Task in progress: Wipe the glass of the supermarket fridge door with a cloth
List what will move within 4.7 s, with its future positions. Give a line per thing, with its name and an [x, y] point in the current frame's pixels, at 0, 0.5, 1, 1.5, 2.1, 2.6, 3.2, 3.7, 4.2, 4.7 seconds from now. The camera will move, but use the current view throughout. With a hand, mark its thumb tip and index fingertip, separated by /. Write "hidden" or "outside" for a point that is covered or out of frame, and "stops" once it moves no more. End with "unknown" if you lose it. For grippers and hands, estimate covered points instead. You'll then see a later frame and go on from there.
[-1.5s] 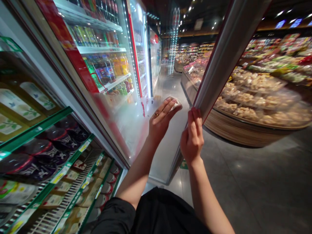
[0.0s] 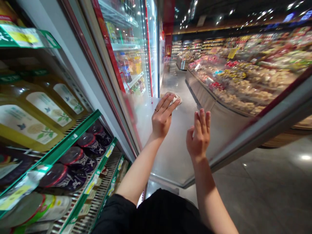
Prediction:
small white cloth: [175, 98] [156, 97] [143, 97] [133, 100] [126, 99] [128, 104] [131, 103] [135, 106] [150, 108] [158, 109]
glass fridge door: [183, 92] [176, 92] [167, 95] [165, 96] [168, 96] [169, 98] [172, 98] [171, 99] [177, 99] [177, 97]
left hand: [168, 109]/[180, 99] [153, 107]/[160, 96] [139, 108]/[145, 96] [131, 108]/[136, 98] [126, 105]/[126, 94] [128, 113]/[129, 103] [131, 113]/[132, 102] [135, 113]/[138, 103] [148, 116]/[152, 107] [155, 117]/[160, 109]
right hand: [194, 128]/[198, 113] [182, 127]/[185, 111] [170, 125]/[170, 111] [160, 123]/[158, 108] [158, 120]/[154, 108] [166, 126]/[162, 115] [168, 127]/[163, 115] [169, 128]/[165, 117] [175, 129]/[179, 118] [175, 129]/[179, 116]

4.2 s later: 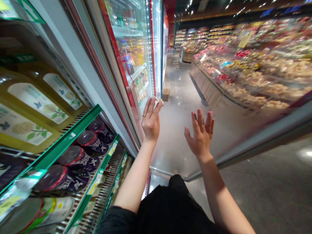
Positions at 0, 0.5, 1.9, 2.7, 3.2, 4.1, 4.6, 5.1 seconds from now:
small white cloth: [158, 103] [168, 104] [203, 105] [240, 106] [266, 106] [270, 104] [276, 94] [291, 93]
glass fridge door: [190, 91] [189, 89] [198, 86] [206, 77] [206, 77] [209, 73] [207, 71] [204, 72]
left hand: [155, 112]/[162, 101] [164, 113]/[172, 103] [192, 114]/[213, 104] [228, 113]/[252, 103] [251, 117]/[282, 107] [259, 117]/[284, 104] [267, 107]/[283, 98] [277, 110]/[309, 95]
right hand: [186, 127]/[193, 114] [185, 126]/[191, 112] [206, 132]/[227, 121] [240, 134]/[260, 119] [243, 137]/[250, 125] [245, 138]/[250, 125] [243, 135]/[241, 124] [241, 137]/[238, 123]

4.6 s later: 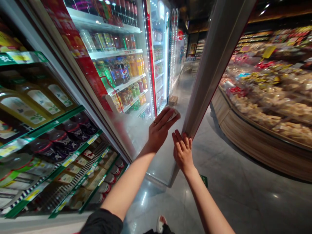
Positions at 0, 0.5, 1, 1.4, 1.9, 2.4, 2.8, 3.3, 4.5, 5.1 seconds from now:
small white cloth: [174, 112] [176, 114] [176, 116] [177, 120] [173, 118] [173, 132] [170, 131] [154, 125] [134, 118] [127, 118]
glass fridge door: [146, 90] [144, 90] [144, 91] [146, 92] [150, 90] [149, 112] [145, 137] [142, 147] [141, 147] [141, 141]
left hand: [168, 122]/[178, 117] [172, 125]/[183, 117] [169, 124]/[181, 117] [171, 130]/[182, 125] [168, 127]/[175, 121] [170, 138]/[177, 134] [164, 131]/[176, 135] [151, 128]/[162, 126] [135, 123]/[139, 116] [126, 120]/[129, 114]
right hand: [177, 145]/[169, 134] [177, 147]/[169, 134] [178, 145]/[172, 131] [180, 143]/[177, 130] [181, 142]/[183, 134] [179, 142]/[178, 137] [179, 143]/[173, 143] [170, 150]/[167, 143] [146, 140]/[140, 132] [139, 132]/[134, 125]

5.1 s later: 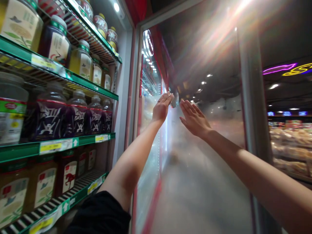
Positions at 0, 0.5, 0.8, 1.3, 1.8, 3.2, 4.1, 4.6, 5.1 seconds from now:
small white cloth: [170, 98] [164, 98] [161, 94] [151, 98] [149, 98] [148, 107] [156, 103] [172, 98] [191, 100]
glass fridge door: [180, 136] [180, 139] [181, 140] [181, 138] [181, 138] [184, 140] [188, 137] [187, 138] [188, 139]
left hand: [169, 100]/[173, 94] [163, 101]/[169, 95] [161, 98]/[166, 92] [150, 100]/[156, 93] [148, 101]/[153, 94] [147, 111]/[152, 105] [155, 107]/[162, 100] [169, 103]/[176, 98] [183, 106]/[195, 100]
right hand: [180, 117]/[179, 102] [180, 117]/[179, 102] [177, 119]/[174, 102] [167, 121]/[164, 106] [170, 121]/[167, 107] [183, 136]/[175, 121] [187, 140]/[185, 125] [193, 138]/[193, 122] [196, 137]/[197, 120]

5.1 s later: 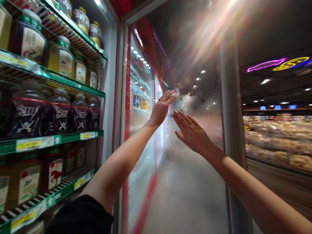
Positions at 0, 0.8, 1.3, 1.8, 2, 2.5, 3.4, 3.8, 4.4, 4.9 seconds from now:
small white cloth: [174, 96] [185, 87] [205, 86] [213, 79] [210, 88] [210, 91] [210, 101] [209, 107] [201, 104] [188, 110]
left hand: [166, 102]/[177, 95] [178, 94]/[189, 88] [194, 93]/[210, 88] [204, 87]/[220, 82] [203, 92]/[218, 89] [205, 97]/[216, 94] [205, 107]/[215, 104] [205, 113]/[215, 110] [196, 109]/[205, 106] [181, 114]/[191, 110]
right hand: [177, 131]/[174, 114] [199, 128]/[198, 113] [214, 129]/[213, 112] [218, 134]/[214, 118] [219, 134]/[215, 118] [220, 134]/[216, 116] [225, 136]/[222, 120] [226, 136]/[219, 120] [225, 136]/[218, 120] [197, 137]/[188, 120]

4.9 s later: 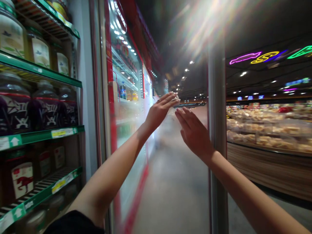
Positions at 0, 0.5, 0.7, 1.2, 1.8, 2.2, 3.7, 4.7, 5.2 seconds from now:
small white cloth: [175, 99] [162, 104] [154, 94] [144, 95] [138, 101] [131, 101] [119, 107] [110, 115] [112, 112]
left hand: [169, 103]/[178, 99] [158, 108]/[167, 105] [151, 100]/[157, 95] [141, 100]/[148, 95] [134, 107]/[140, 102] [129, 107]/[133, 102] [116, 110]/[121, 105] [109, 120]/[114, 114] [112, 118]/[116, 111]
right hand: [185, 126]/[175, 110] [176, 124]/[164, 109] [172, 124]/[160, 109] [161, 123]/[149, 109] [150, 126]/[137, 112] [147, 128]/[136, 115] [137, 131]/[126, 118] [140, 138]/[130, 124] [138, 139]/[129, 126]

